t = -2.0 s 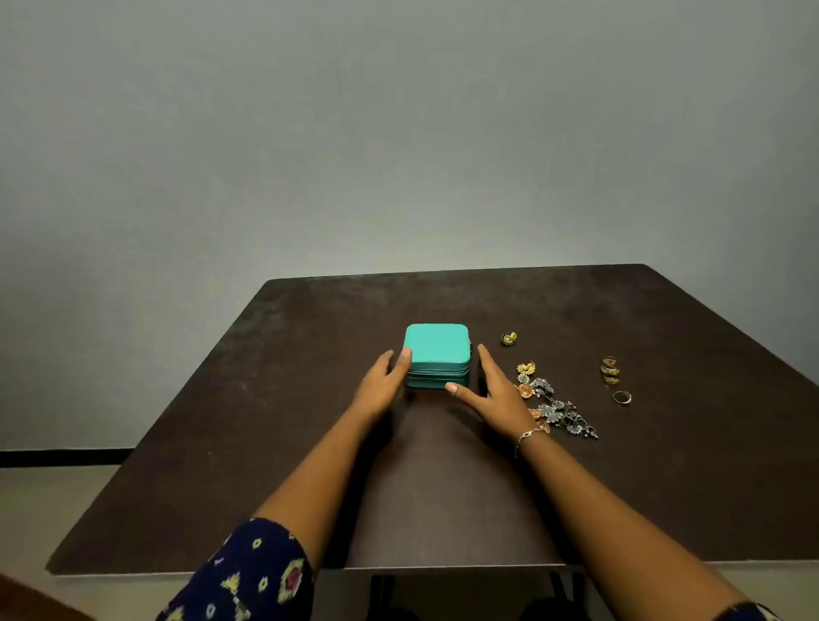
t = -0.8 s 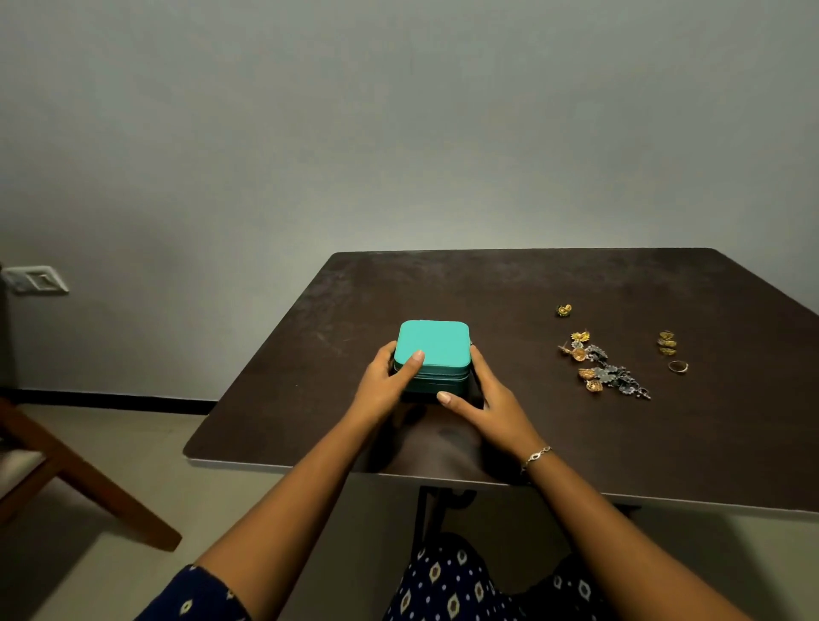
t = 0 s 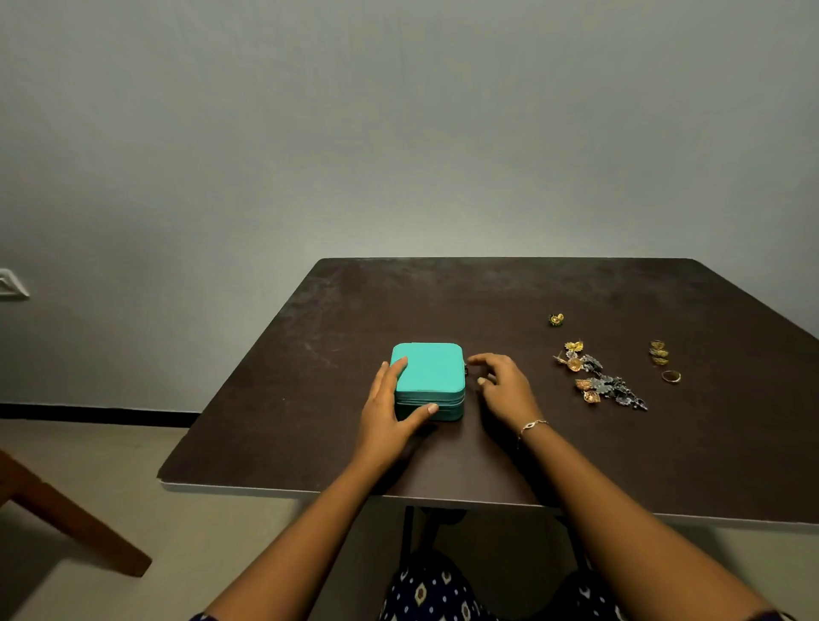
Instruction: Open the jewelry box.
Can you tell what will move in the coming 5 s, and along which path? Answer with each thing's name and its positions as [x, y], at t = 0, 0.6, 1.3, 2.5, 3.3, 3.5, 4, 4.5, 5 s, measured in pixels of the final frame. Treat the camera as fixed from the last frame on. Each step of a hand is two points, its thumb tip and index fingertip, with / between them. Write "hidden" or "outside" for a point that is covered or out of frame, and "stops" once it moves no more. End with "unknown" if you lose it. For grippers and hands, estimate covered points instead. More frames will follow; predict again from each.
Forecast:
left hand: [434, 404]/[405, 354] [429, 397]/[404, 355] [429, 398]/[404, 356] [447, 437]/[433, 439] [382, 397]/[370, 407] [378, 393]/[368, 402] [374, 384]/[367, 389] [372, 388]/[367, 390] [370, 365]/[364, 369]
right hand: [481, 381]/[468, 361] [476, 374]/[475, 378] [458, 421]/[459, 413] [442, 373]/[453, 343] [446, 375]/[453, 343] [444, 374]/[453, 341] [448, 376]/[455, 343] [450, 377]/[452, 342] [446, 378]/[444, 343]

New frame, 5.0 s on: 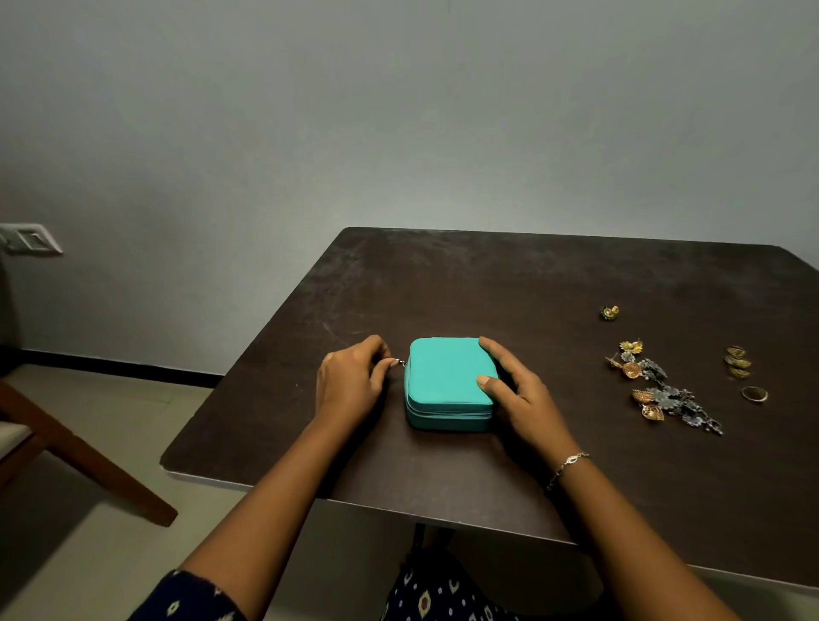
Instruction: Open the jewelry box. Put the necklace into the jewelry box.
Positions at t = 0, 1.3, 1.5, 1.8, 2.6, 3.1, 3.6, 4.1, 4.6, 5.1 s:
gold twisted chain necklace: hidden [448, 404] [448, 404] [448, 404] [451, 403] [453, 394] [455, 376] [456, 378] [439, 366] [442, 338]
left hand: [391, 355]/[384, 360] [454, 426]/[432, 332] [455, 426]/[417, 327] [453, 426]/[412, 329] [428, 370]/[423, 334] [416, 358]/[410, 330] [442, 346]/[451, 341] [452, 354]/[463, 345] [414, 309]/[427, 309] [397, 274]/[406, 269]
right hand: [477, 377]/[477, 337] [469, 319]/[474, 324] [491, 277]/[494, 329] [489, 284]/[506, 333] [445, 386]/[446, 375] [456, 369]/[456, 372] [462, 336]/[460, 339] [471, 303]/[468, 310] [482, 314]/[481, 311] [497, 359]/[495, 358]

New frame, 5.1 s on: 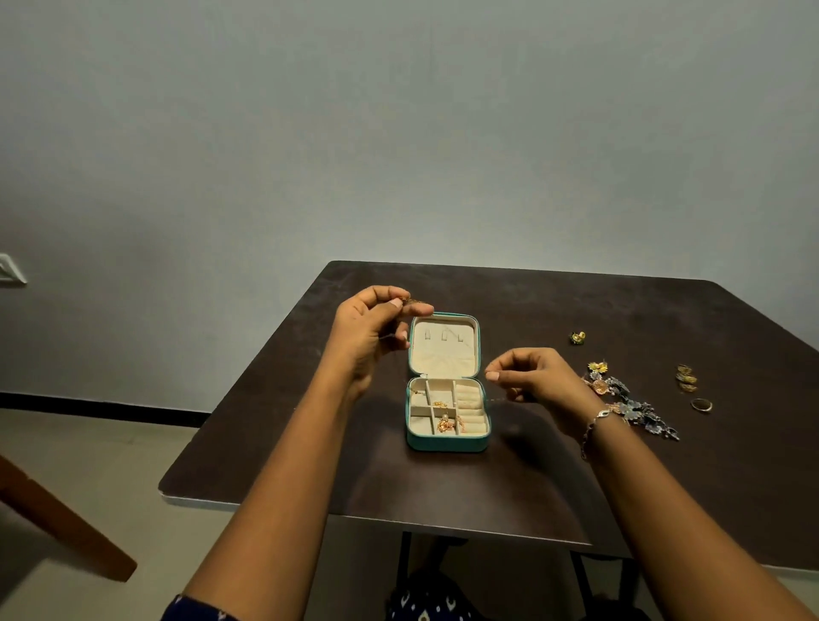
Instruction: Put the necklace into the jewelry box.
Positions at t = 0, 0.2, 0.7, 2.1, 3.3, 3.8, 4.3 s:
gold twisted chain necklace: [442, 357] [439, 355] [436, 364] [518, 406] [528, 385] [556, 404] [553, 408]
left hand: [400, 302]/[409, 297] [376, 297]/[381, 285] [355, 321]/[360, 309] [507, 319]/[518, 319] [520, 297]/[532, 298] [533, 316]/[543, 320] [531, 318]/[543, 321]
right hand: [487, 378]/[485, 377] [494, 385]/[494, 385] [514, 395]/[512, 389] [563, 415]/[555, 398] [539, 378]/[537, 358] [531, 367]/[542, 361] [540, 370]/[542, 375]

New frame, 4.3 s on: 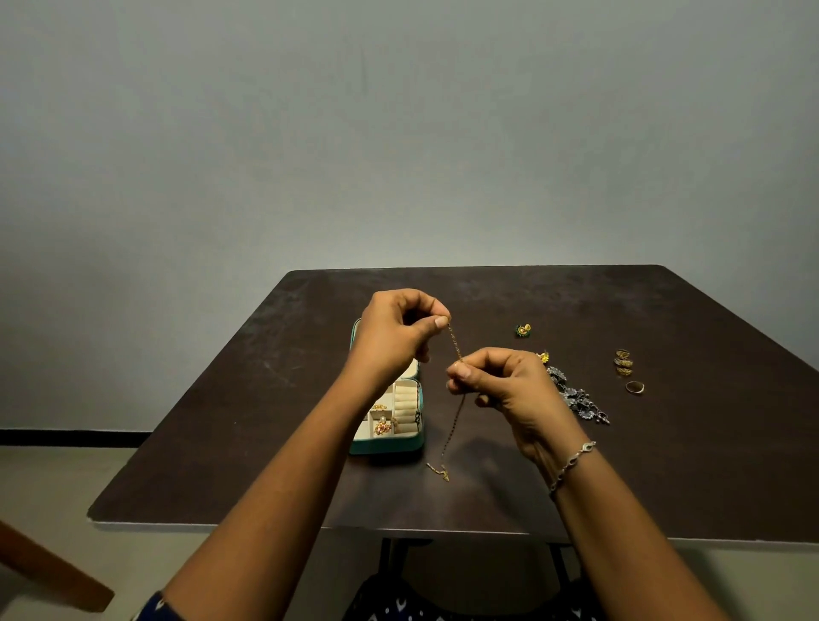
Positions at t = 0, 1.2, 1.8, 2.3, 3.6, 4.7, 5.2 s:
gold twisted chain necklace: [458, 402] [450, 342] [453, 364] [458, 373] [429, 395] stops
left hand: [441, 316]/[448, 317] [431, 270]/[436, 268] [450, 308]/[454, 309] [452, 330]/[459, 331] [435, 318]/[431, 321] [353, 398]/[357, 389] [352, 399]/[357, 392]
right hand: [449, 366]/[448, 370] [466, 438]/[466, 431] [455, 431]/[444, 427] [456, 455]/[456, 453] [458, 452]/[465, 455] [386, 404]/[375, 405] [373, 420]/[367, 415]

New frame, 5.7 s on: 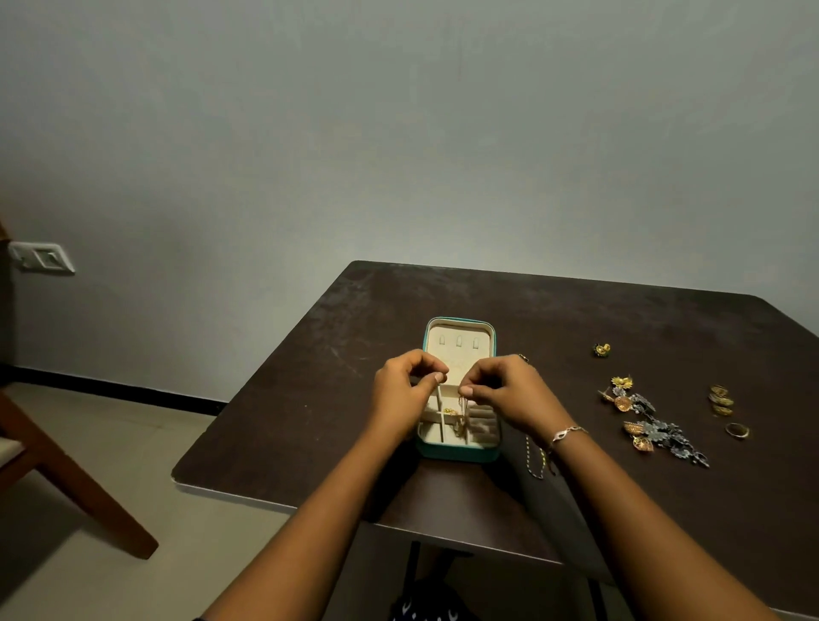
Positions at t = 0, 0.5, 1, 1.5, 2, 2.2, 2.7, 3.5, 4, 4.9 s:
thin beaded gold necklace: [461, 416] [459, 392] [469, 362] [460, 367] [453, 376] [453, 379] [453, 384] [452, 391] [458, 390] [498, 320]
small gold jewelry piece: [450, 412] [450, 412] [458, 394] [447, 402] [441, 426] [428, 424] [424, 431] [427, 432] stops
left hand: [438, 374]/[446, 371] [469, 361]/[466, 353] [457, 361]/[462, 359] [436, 341]/[442, 341] [432, 348]/[439, 351] [435, 357]/[440, 360] [437, 359]/[442, 363] [437, 360]/[443, 362] [428, 360]/[437, 361] [428, 384]/[434, 385]
right hand: [460, 393]/[459, 395] [465, 336]/[467, 345] [475, 303]/[474, 309] [489, 338]/[488, 335] [498, 366]/[484, 366] [499, 370]/[483, 370] [485, 390]/[468, 384] [457, 398]/[460, 378] [475, 373]/[477, 369] [502, 256]/[509, 254]

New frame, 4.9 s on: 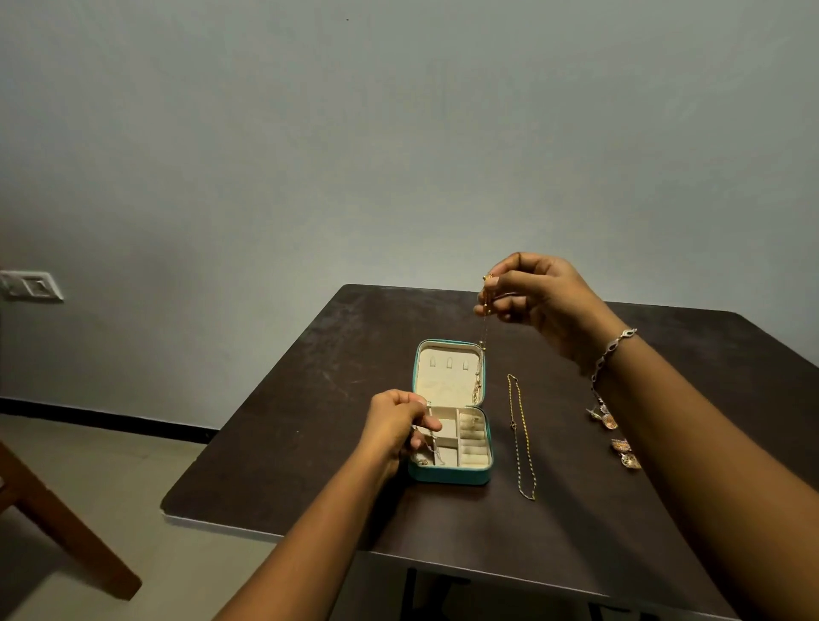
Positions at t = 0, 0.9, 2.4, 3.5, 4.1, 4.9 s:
thin beaded gold necklace: [482, 343] [480, 340] [519, 379] [543, 373] [543, 385] [556, 416]
left hand: [418, 407]/[424, 408] [483, 318]/[482, 310] [458, 364]/[464, 362] [444, 363]/[453, 361] [474, 322]/[479, 321] [541, 341]/[539, 342]
right hand: [485, 282]/[491, 280] [481, 288]/[480, 285] [567, 321]/[548, 327] [632, 377]/[626, 378] [624, 458]/[615, 449] [580, 496]/[576, 493]

